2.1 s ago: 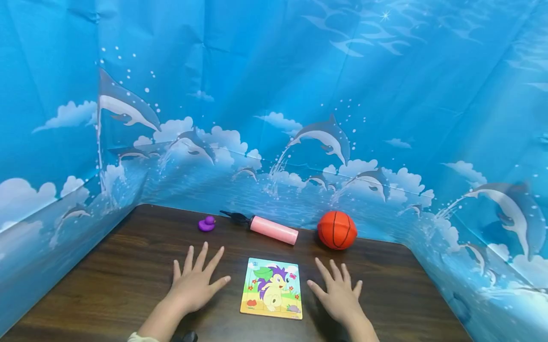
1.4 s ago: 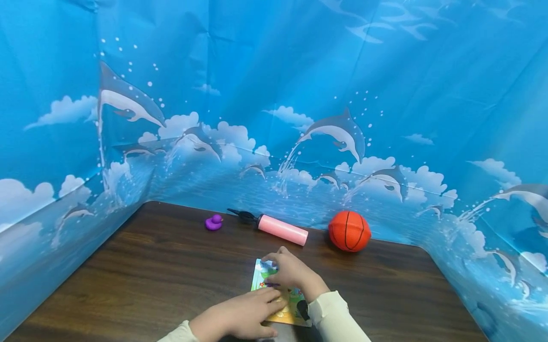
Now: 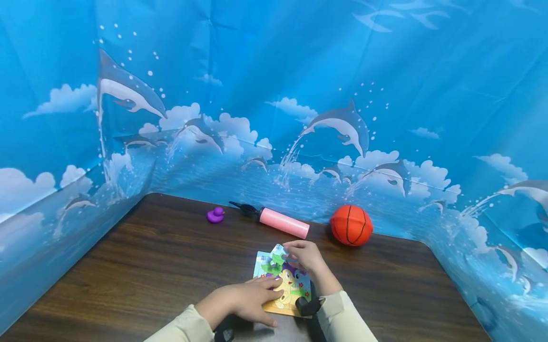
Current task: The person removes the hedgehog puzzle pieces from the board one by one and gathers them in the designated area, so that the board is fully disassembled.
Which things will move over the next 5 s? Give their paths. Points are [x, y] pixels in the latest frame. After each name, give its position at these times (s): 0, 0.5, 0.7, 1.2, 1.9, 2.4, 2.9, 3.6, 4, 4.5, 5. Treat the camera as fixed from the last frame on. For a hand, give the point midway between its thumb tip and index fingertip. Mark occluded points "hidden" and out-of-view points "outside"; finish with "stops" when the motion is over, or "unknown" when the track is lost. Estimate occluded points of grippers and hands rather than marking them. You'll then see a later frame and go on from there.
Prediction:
sky and green leaf corner puzzle piece: [278, 255] [341, 270] stops
purple spikes and leaf edge puzzle piece: [283, 266] [283, 266] [283, 266] [283, 266] [283, 266] [282, 263] [294, 260] [371, 279] stops
right hand: [279, 248] [338, 261] [339, 261] [298, 261] [271, 271] [271, 267] [284, 250] [362, 270] [358, 266] [290, 276] [288, 278]

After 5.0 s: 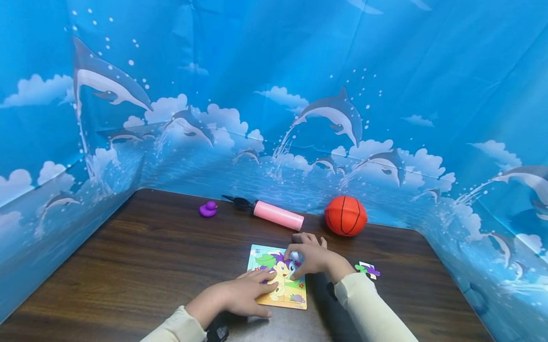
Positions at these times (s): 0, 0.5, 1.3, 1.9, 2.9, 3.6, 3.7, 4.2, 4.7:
pink butterfly corner puzzle piece: [295, 261] [295, 262] [305, 257] [382, 266] [395, 279] stops
right hand: [282, 271] [282, 271] [298, 245] [376, 255] [371, 251] [251, 267] [248, 270] [246, 275] [249, 265]

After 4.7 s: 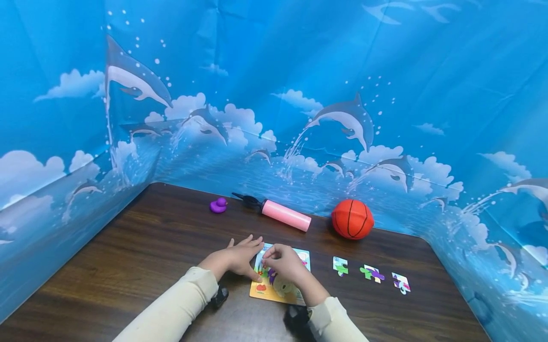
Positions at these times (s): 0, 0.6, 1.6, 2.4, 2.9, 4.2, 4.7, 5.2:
red flower and purple spikes puzzle piece: [266, 271] [320, 277] [340, 291] stops
hedgehog body center puzzle piece: [284, 272] [284, 272] [284, 272] [284, 272] [283, 271] [306, 272] [378, 300] [376, 295]
right hand: [258, 261] [309, 266] [329, 273] [278, 268] [279, 269] [305, 259] [370, 288] [372, 283]

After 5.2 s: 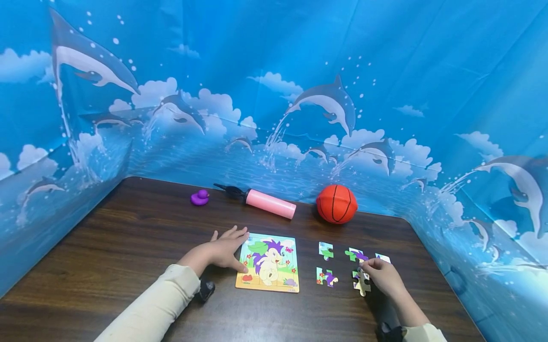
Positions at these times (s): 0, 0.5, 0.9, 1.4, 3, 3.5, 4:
grass and flower edge puzzle piece: [288, 264] [288, 264] [288, 264] [287, 261] hidden [386, 283] [387, 288]
right hand: [356, 267] [319, 255] [274, 267] [274, 266] unknown

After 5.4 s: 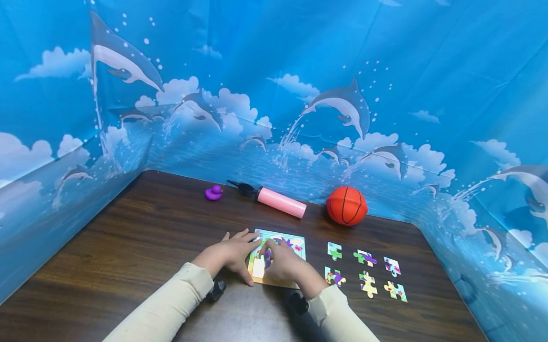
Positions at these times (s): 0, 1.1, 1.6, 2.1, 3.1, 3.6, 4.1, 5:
red apple corner puzzle piece: [259, 268] [317, 283] [337, 303] stops
yellow hedgehog feet puzzle piece: [276, 274] [276, 274] [276, 274] [276, 274] [276, 274] [276, 274] [275, 269] [301, 280]
right hand: [258, 266] [310, 269] [332, 288] [322, 275] [268, 272] [266, 272] [267, 271] [294, 269]

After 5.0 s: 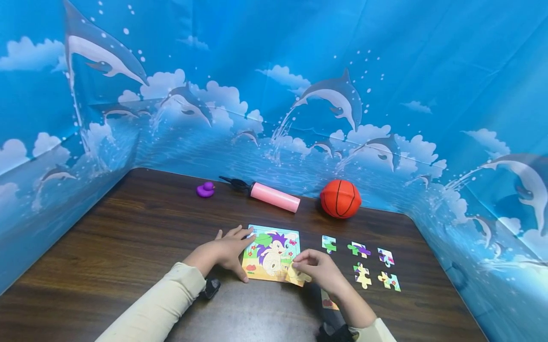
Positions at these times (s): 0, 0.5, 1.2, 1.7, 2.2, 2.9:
yellow hedgehog feet puzzle piece: [295, 276] [371, 302] stops
right hand: [288, 264] [358, 290] [356, 271] [287, 267] [281, 268] unknown

